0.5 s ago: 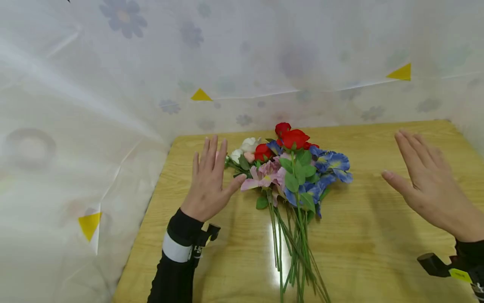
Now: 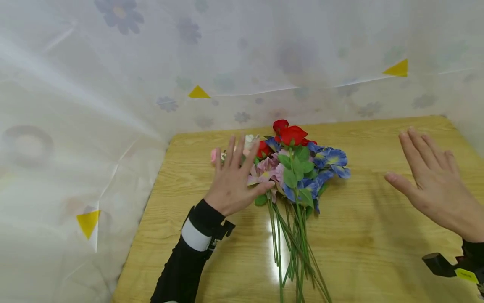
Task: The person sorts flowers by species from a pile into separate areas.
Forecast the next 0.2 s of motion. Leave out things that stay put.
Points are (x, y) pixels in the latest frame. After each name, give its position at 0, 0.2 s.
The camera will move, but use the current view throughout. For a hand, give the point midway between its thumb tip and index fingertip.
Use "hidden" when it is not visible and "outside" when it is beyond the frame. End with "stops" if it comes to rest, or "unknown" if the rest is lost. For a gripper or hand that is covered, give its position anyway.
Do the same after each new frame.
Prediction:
left hand: (268, 161) (316, 174)

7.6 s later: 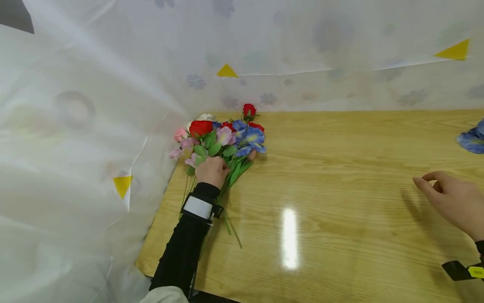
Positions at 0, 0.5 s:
blue iris flower: (249, 141) (259, 108)
left hand: (231, 170) (250, 150)
right hand: (423, 180) (383, 177)

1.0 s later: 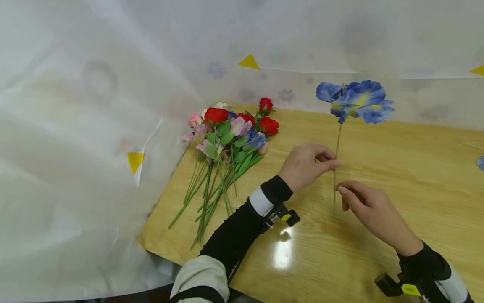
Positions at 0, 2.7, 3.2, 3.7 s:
blue iris flower: (348, 109) hidden hidden outside
red rose with leafy stem: (216, 146) (219, 149) (219, 145) (240, 124)
left hand: (340, 163) (218, 169) (218, 158) (238, 142)

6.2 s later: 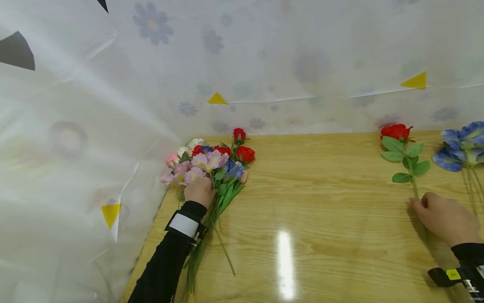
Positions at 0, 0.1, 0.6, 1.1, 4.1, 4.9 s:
pink iris flower: (211, 164) (211, 163) (217, 149) (289, 150) (434, 161) (434, 161)
red rose with leafy stem: (219, 175) (219, 175) (219, 175) (219, 175) (215, 176) (233, 170)
left hand: (216, 194) (214, 192) (221, 174) (298, 181) (210, 196) (236, 175)
right hand: (421, 208) (419, 207) (408, 203) (336, 206) (473, 203) (411, 195)

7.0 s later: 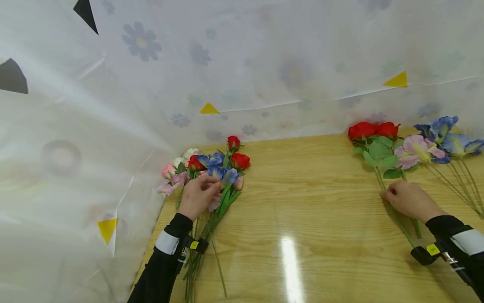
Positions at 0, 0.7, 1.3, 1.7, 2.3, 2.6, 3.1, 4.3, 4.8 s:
blue iris flower: (223, 176) (223, 176) (223, 177) (223, 159) (281, 147) (292, 150) (328, 138) hidden hidden
left hand: (222, 183) (212, 214) (213, 215) (225, 193) (290, 188) (302, 189) (287, 186) (215, 191) (209, 207)
right hand: (387, 197) (385, 199) (378, 203) (366, 205) (308, 217) (307, 224) (345, 211) unknown

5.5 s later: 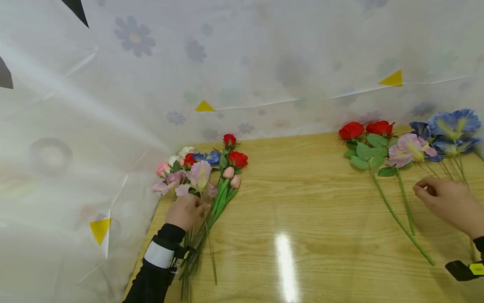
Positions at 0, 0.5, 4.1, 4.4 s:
pink iris flower: (200, 183) (242, 168) (474, 140) (474, 140)
left hand: (209, 212) (251, 198) (215, 197) (215, 207)
right hand: (418, 187) (362, 196) unknown

